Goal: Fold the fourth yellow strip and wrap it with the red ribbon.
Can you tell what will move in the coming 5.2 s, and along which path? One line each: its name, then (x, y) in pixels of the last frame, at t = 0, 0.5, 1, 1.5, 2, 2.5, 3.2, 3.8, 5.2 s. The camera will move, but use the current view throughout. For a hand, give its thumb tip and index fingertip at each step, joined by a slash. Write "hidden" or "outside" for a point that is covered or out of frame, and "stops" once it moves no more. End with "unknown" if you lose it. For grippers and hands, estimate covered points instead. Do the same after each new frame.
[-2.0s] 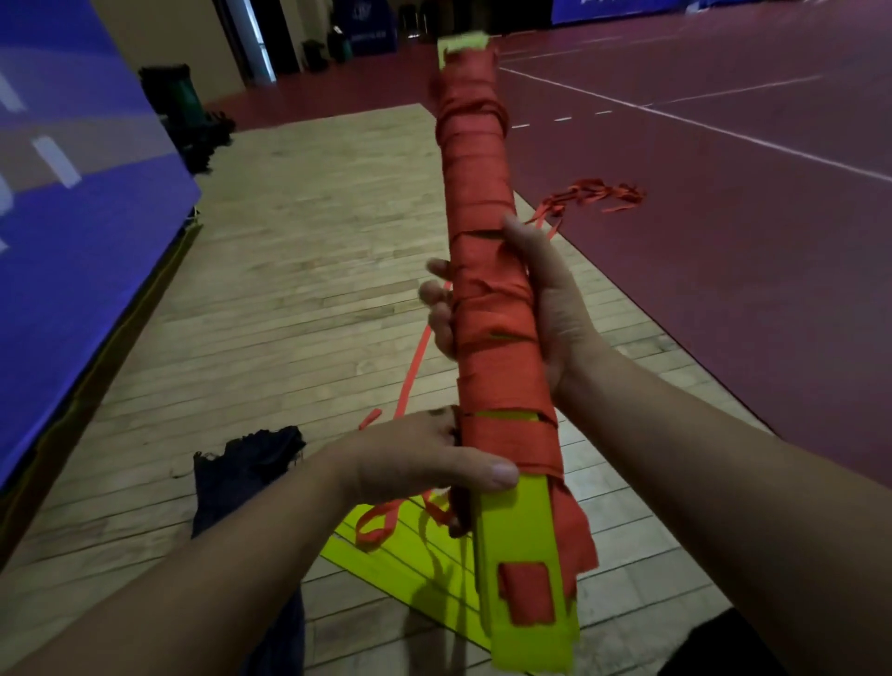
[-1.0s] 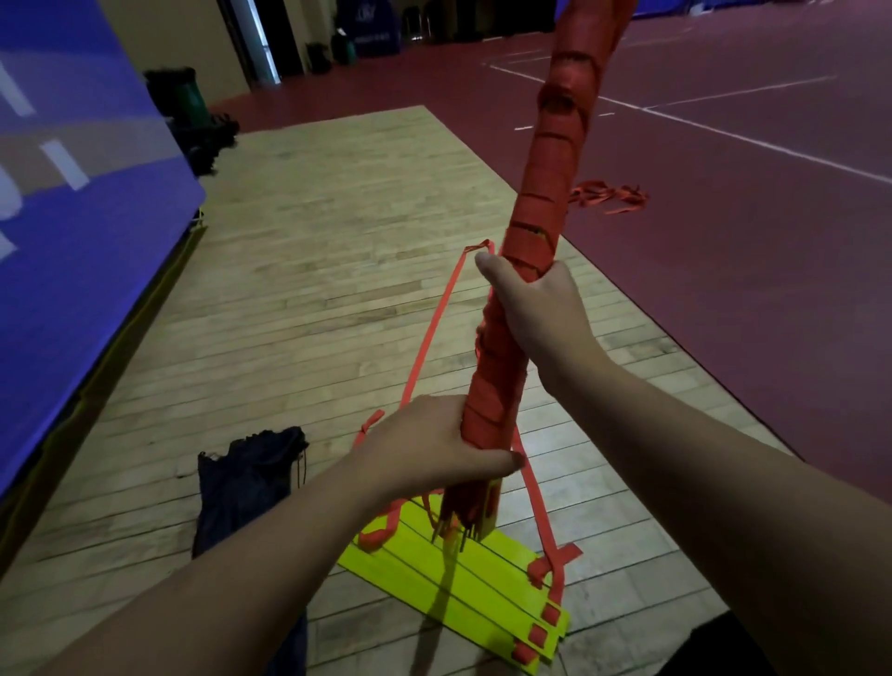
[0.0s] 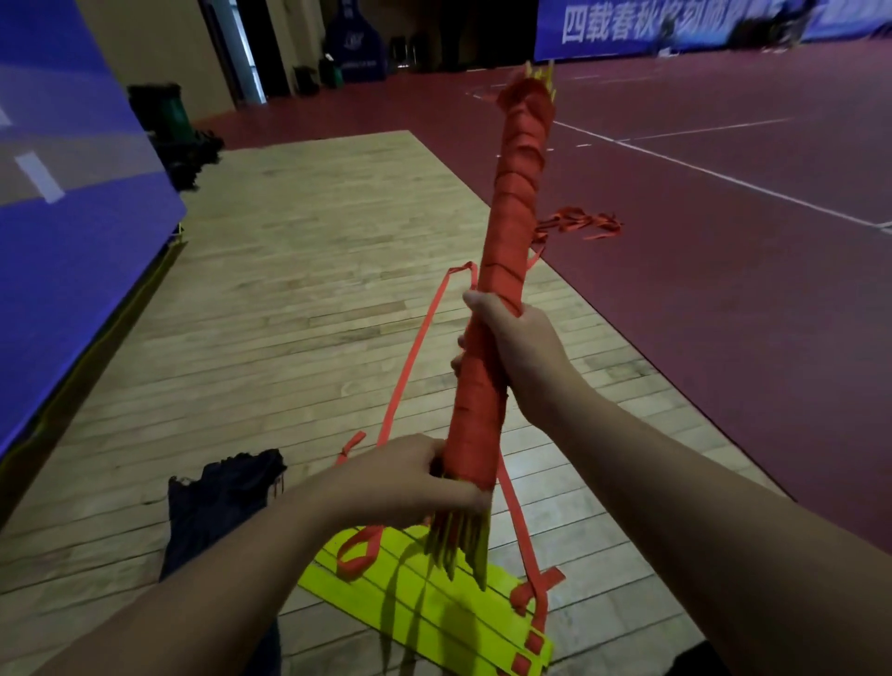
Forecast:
bundle of yellow strips wrapped in red ribbon: (498, 309) (470, 345) (511, 306) (496, 338) (499, 282) (484, 309) (498, 345) (485, 289) (482, 347)
left hand: (499, 504)/(479, 496) (482, 526)/(481, 516) (499, 491)/(478, 477) (498, 484)/(472, 507) (476, 515)/(474, 487) (478, 529)/(463, 528) (498, 585)/(508, 567) (509, 513)/(490, 498) (491, 472)/(491, 480)
right hand: (460, 294)/(468, 312) (447, 289)/(431, 321) (486, 280)/(486, 293) (479, 270)/(469, 303) (496, 246)/(472, 267) (446, 285)/(452, 309) (474, 285)/(457, 297) (468, 257)/(459, 276) (486, 256)/(438, 305)

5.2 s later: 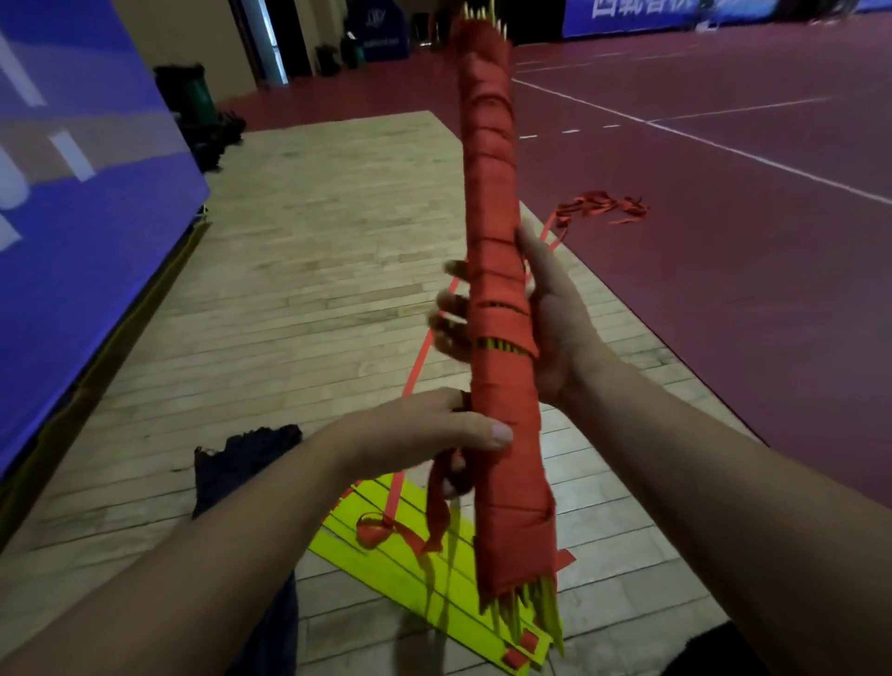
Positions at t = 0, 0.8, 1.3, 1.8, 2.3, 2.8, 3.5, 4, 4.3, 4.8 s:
bundle of yellow strips wrapped in red ribbon: (500, 321) (446, 314) (474, 360) (451, 332) (471, 375) (470, 391) (481, 379) (470, 392) (440, 348) (395, 362)
left hand: (506, 443)/(506, 454) (494, 426)/(472, 430) (467, 458)/(436, 483) (501, 419)/(475, 425) (480, 448)/(477, 453) (499, 404)/(453, 441) (493, 464)/(474, 481) (507, 424)/(453, 432) (474, 405)/(454, 409) (396, 391)/(424, 386)
right hand: (508, 229)/(458, 279) (460, 260)/(451, 301) (464, 266)/(435, 307) (431, 270)/(428, 302) (444, 259)/(422, 294) (440, 301)/(445, 316) (462, 260)/(438, 310) (444, 302)/(441, 332) (431, 291)/(423, 319) (426, 357)/(416, 413)

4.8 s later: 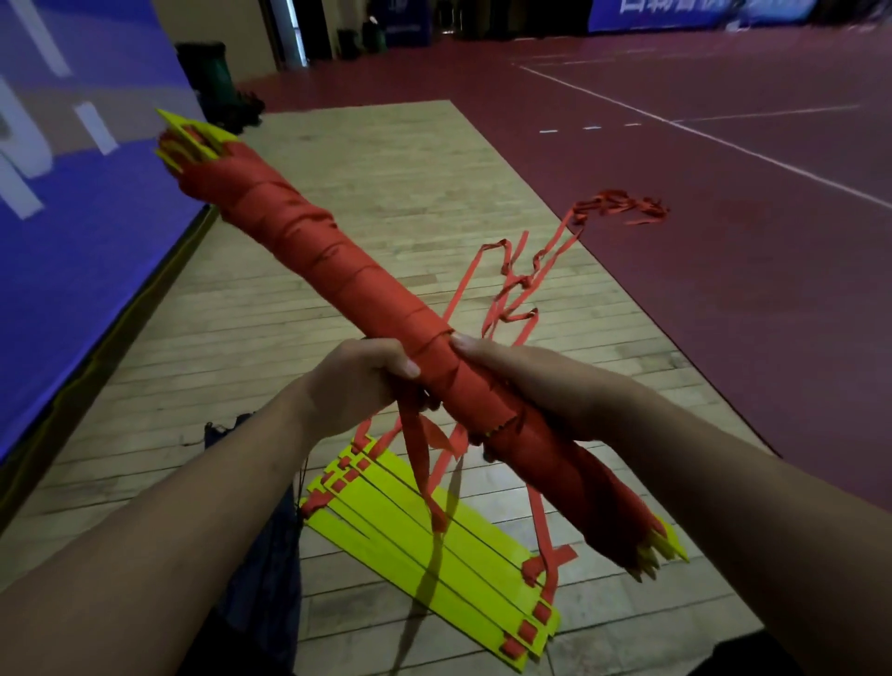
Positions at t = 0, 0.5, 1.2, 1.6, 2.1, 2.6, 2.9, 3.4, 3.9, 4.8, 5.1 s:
bundle of yellow strips wrapped in red ribbon: (421, 346) (446, 355) (452, 358) (448, 373) (439, 384) (418, 391) (428, 388) (421, 388) (436, 376) (441, 381) (456, 381)
left hand: (421, 374)/(448, 372) (434, 313)/(443, 360) (442, 316)/(448, 351) (430, 320)/(416, 359) (418, 295)/(430, 322) (390, 283)/(405, 304) (398, 284)/(397, 340) (408, 300)/(399, 339) (351, 267)/(373, 351) (416, 275)/(421, 301) (392, 304)/(384, 373)
right hand: (453, 342)/(438, 398) (431, 362)/(482, 383) (432, 376)/(452, 398) (437, 411)/(471, 370) (404, 377)/(400, 407) (403, 341)/(396, 389) (386, 367)/(382, 407) (399, 366)/(437, 374) (406, 369)/(413, 401) (407, 333)/(380, 389) (423, 337)/(430, 381)

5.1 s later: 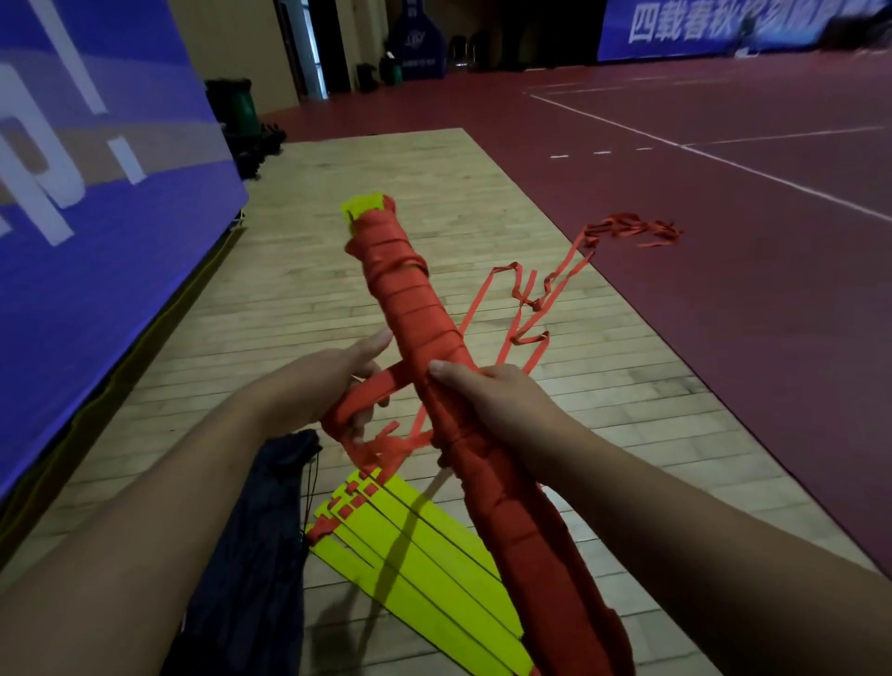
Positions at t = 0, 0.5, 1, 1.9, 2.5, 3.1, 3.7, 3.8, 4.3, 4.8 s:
bundle of yellow strips wrapped in red ribbon: (460, 411) (422, 423) (433, 394) (406, 373) (424, 362) (394, 343) (339, 280) (346, 282) (382, 293) (340, 274)
left hand: (396, 333)/(388, 402) (414, 334)/(423, 369) (395, 309)/(409, 376) (406, 313)/(427, 334) (452, 331)/(432, 405) (399, 312)/(415, 355) (415, 333)/(412, 340) (404, 337)/(416, 330) (400, 320)/(398, 356) (375, 330)/(375, 349)
right hand: (426, 367)/(433, 411) (415, 385)/(419, 371) (417, 375)/(416, 420) (410, 383)/(384, 438) (421, 410)/(461, 396) (396, 409)/(415, 423) (407, 420)/(440, 372) (403, 433)/(417, 414) (416, 400)/(462, 382) (411, 405)/(401, 416)

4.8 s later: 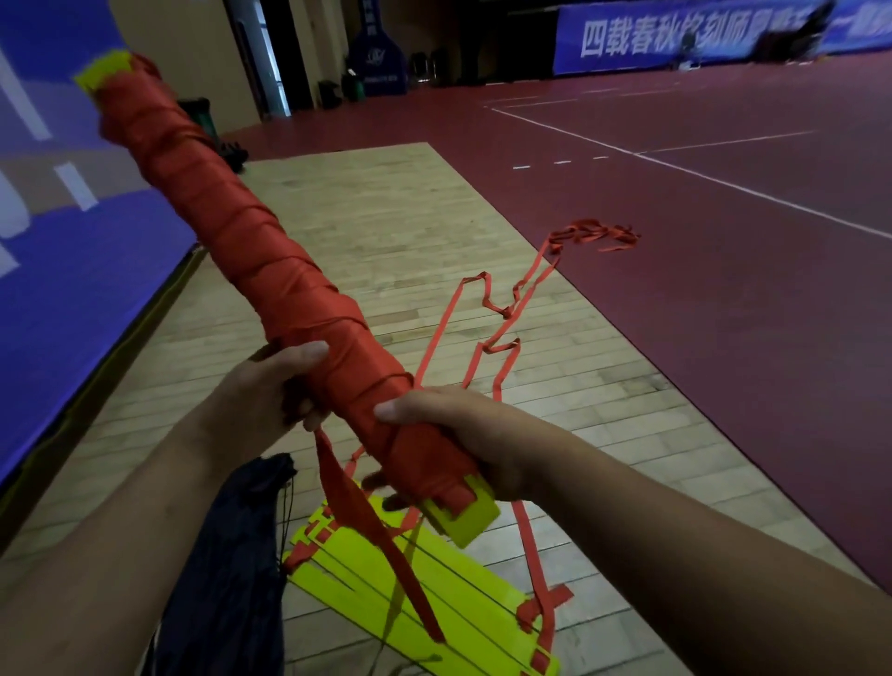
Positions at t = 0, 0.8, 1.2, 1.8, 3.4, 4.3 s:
bundle of yellow strips wrapped in red ribbon: (293, 300) (322, 312) (332, 330) (340, 333) (477, 345) (468, 362)
left hand: (332, 353)/(333, 372) (374, 360)/(378, 362) (359, 338)/(381, 356) (403, 378)/(399, 388) (473, 515)/(475, 550) (482, 523)/(527, 516)
right hand: (369, 426)/(363, 436) (342, 429)/(384, 398) (344, 427)/(338, 439) (409, 344)/(418, 384) (464, 288)/(440, 320) (462, 286)/(426, 320)

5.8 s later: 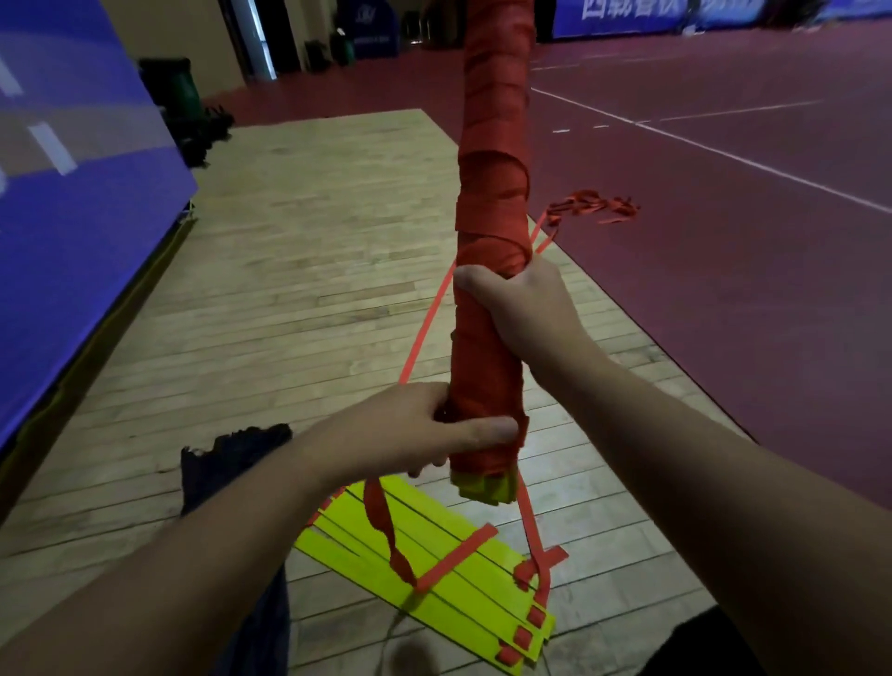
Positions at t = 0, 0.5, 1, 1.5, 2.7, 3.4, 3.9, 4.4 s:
bundle of yellow strips wrapped in red ribbon: (492, 237) (478, 279) (496, 235) (493, 267) (479, 292) (476, 278) (497, 247) (501, 295)
left hand: (520, 422)/(482, 434) (513, 485)/(542, 460) (482, 391)/(463, 428) (519, 410)/(542, 446) (524, 447)/(506, 447) (508, 438)/(530, 434) (526, 446)/(489, 450) (501, 463)/(540, 469)
right hand: (451, 271)/(469, 278) (483, 232)/(426, 269) (451, 266)/(473, 261) (521, 210)/(441, 256) (466, 269)/(472, 273) (478, 229)/(421, 266) (456, 283)/(463, 294) (508, 237)/(443, 275)

